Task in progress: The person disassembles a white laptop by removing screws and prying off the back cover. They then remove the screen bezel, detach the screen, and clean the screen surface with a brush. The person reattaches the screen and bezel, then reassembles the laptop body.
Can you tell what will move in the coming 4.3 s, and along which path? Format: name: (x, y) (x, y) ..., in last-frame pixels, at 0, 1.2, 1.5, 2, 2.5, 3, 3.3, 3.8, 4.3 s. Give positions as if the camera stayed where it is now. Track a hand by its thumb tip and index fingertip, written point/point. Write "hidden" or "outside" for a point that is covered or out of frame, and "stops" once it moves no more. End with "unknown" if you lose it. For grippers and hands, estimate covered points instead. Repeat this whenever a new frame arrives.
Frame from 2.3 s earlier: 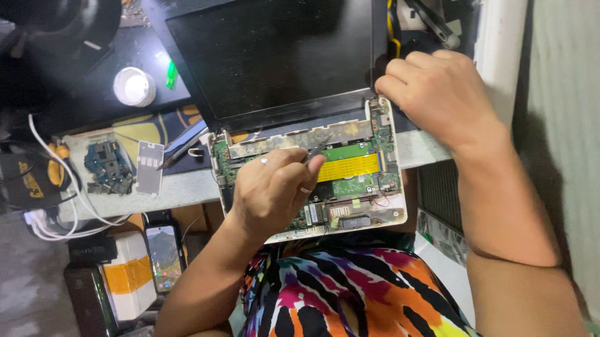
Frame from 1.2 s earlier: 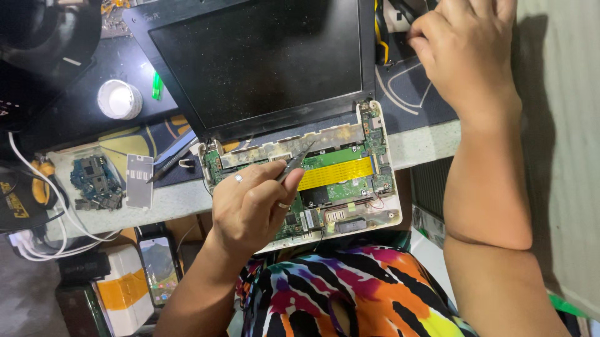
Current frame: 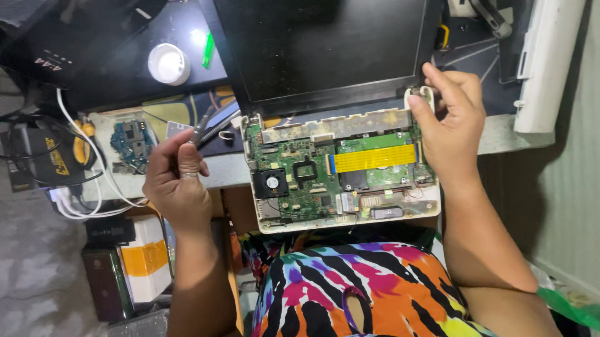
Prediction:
white laptop with exposed motherboard: (336, 117) (336, 122) (335, 123) (339, 119) (346, 125) (345, 133) (344, 140) (356, 142) (377, 143)
metal tweezers: (202, 126) (217, 108) stops
silver precision knife with brass end: (217, 128) (217, 128) (216, 135) (213, 132) (152, 154) (66, 250) outside (221, 248) (279, 170)
left hand: (194, 144)/(190, 137) (181, 156)/(182, 150) (209, 149)/(204, 142) (200, 157)/(199, 140) (134, 176)/(136, 157) (182, 178)/(165, 156) (205, 175)/(167, 170) (318, 158)/(289, 148) (393, 112)/(370, 86)
right hand: (410, 99)/(424, 74) (423, 92)/(428, 63) (420, 92)/(427, 62) (425, 92)/(432, 63) (411, 21)/outside (397, 14)/outside (402, 65)/(434, 23) (404, 104)/(432, 74) (402, 111)/(428, 85)

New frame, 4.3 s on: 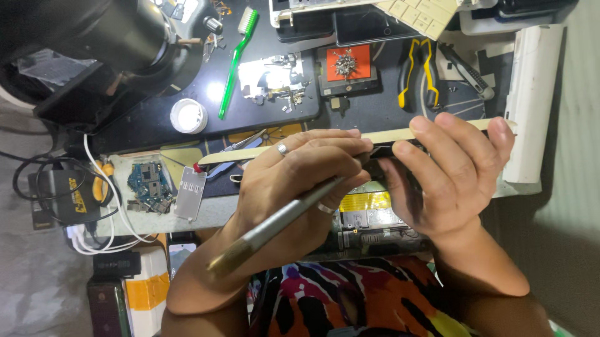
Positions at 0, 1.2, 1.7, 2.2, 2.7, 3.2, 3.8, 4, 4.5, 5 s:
white laptop with exposed motherboard: (366, 187) (349, 189) (355, 189) (337, 189) (320, 189) (316, 190) (319, 190) (318, 189) (315, 189) (320, 180)
silver precision knife with brass end: (286, 215) (275, 191) (297, 214) (200, 191) (153, 187) (176, 180) (193, 164) (195, 159) (216, 149) (109, 159)
left hand: (371, 173)/(351, 158) (355, 165)/(331, 152) (359, 168)/(353, 154) (287, 156)/(267, 154) (262, 162)/(236, 157) (270, 161)/(251, 158) (277, 157)/(261, 156) (281, 152)/(264, 150) (280, 144)/(268, 136) (213, 144)/(188, 137)
right hand: (386, 162)/(403, 145) (373, 158)/(403, 141) (367, 161)/(396, 141) (355, 161)/(383, 141) (300, 167)/(319, 138) (309, 159)/(321, 122) (304, 159)/(318, 118) (304, 157)/(319, 120) (296, 155)/(307, 110) (299, 151)/(320, 117)

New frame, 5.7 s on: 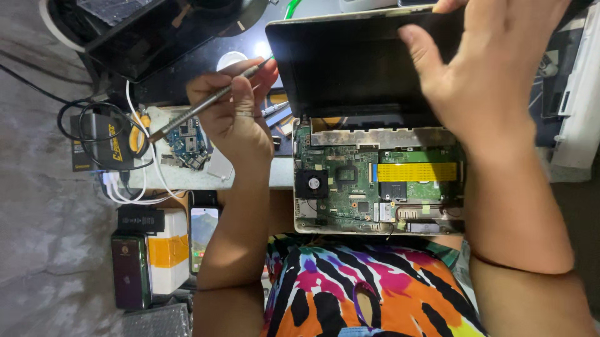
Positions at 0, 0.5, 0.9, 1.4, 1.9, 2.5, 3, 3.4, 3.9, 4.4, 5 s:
silver precision knife with brass end: (208, 101) (205, 95) (204, 96) (234, 107) (227, 106) (233, 107) (233, 106) (237, 90) (240, 79) (242, 86) (245, 80)
left hand: (238, 81)/(224, 77) (236, 78)/(226, 74) (240, 78)/(229, 76) (270, 102)/(259, 98) (264, 100)/(255, 98) (271, 102)/(260, 101) (274, 106)/(251, 93) (275, 103)/(254, 79) (278, 100)/(257, 84) stops
right hand: (431, 55)/(460, 28) (427, 60)/(461, 28) (433, 66)/(462, 45) (447, 80)/(477, 61) (544, 55)/(539, 59) (499, 83)/(512, 78) (500, 75)/(498, 85) (492, 83)/(495, 93) (492, 80)/(496, 91) (485, 86)/(492, 95) (483, 92)/(491, 99)

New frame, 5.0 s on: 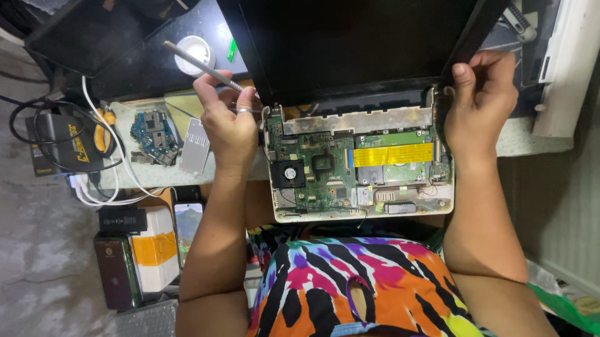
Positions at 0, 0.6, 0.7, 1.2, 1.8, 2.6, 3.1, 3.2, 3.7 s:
silver precision knife with brass end: (208, 69) (208, 104) (211, 103) (217, 107) (270, 109) (397, 41) (438, 38) (434, 44) (433, 41)
left hand: (248, 89)/(225, 74) (248, 100)/(225, 93) (249, 100)/(227, 93) (250, 100)/(231, 94) (306, 104)/(302, 95) (414, 59)/(398, 47) (423, 69)/(427, 54) (418, 72)/(429, 54) (425, 69)/(426, 50)
right hand: (462, 66)/(471, 72) (458, 74)/(471, 71) (458, 70)/(471, 69) (460, 73)/(474, 70) (449, 82)/(468, 84) (447, 78)/(466, 79) (448, 76)/(467, 71) (448, 75)/(467, 70) (447, 72)/(471, 69)

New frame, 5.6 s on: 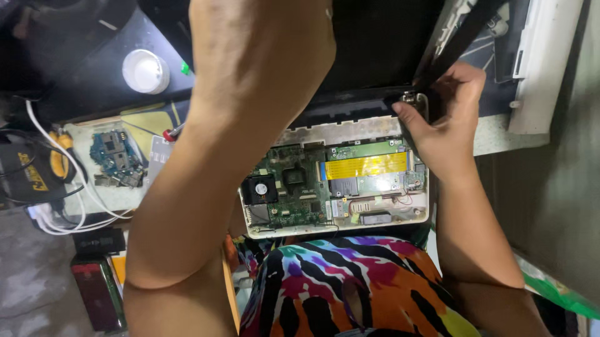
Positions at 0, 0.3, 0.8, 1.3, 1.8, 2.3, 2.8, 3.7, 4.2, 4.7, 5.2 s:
white laptop with exposed motherboard: (328, 129) (335, 134) (337, 140) (334, 138) (335, 136) (336, 127) (323, 134) (327, 134) (332, 130) (331, 127) (333, 125)
silver precision knife with brass end: hidden (381, 34) (387, 119) (390, 155) (374, 106) (264, 134) (212, 147) (213, 151) (193, 135) (192, 148) (199, 141)
left hand: (309, 15)/(316, 8) (334, 59)/(328, 26) (346, 90)/(316, 87) (333, 115)/(322, 102) (296, 83)/(309, 65) (225, 125)/(209, 111) (232, 146)/(215, 129) (219, 151)/(214, 128) (209, 135)/(195, 124) (215, 149)/(205, 136) (214, 145)/(202, 133)
right hand: (395, 106)/(441, 79) (396, 104)/(444, 79) (416, 96)/(441, 84) (416, 90)/(441, 82) (425, 81)/(444, 79) (414, 84)/(445, 77) (411, 87)/(435, 81) (418, 85)/(445, 75) stops

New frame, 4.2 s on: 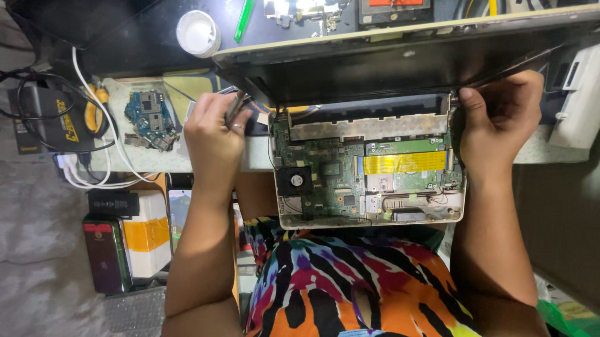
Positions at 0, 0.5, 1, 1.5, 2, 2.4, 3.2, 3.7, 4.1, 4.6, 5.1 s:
silver precision knife with brass end: (234, 109) (232, 121) (240, 116) (246, 128) (248, 128) (248, 124) (245, 122) (245, 131) (242, 130) (244, 126) (235, 135)
left hand: (249, 111)/(238, 97) (253, 125)/(245, 111) (253, 122)/(244, 107) (269, 116)/(258, 98) (278, 131)/(261, 102) (278, 129)/(264, 103) (271, 118)/(262, 120) (269, 120)/(260, 122) (265, 119)/(259, 126) (263, 116)/(258, 126) (260, 121)/(248, 109)

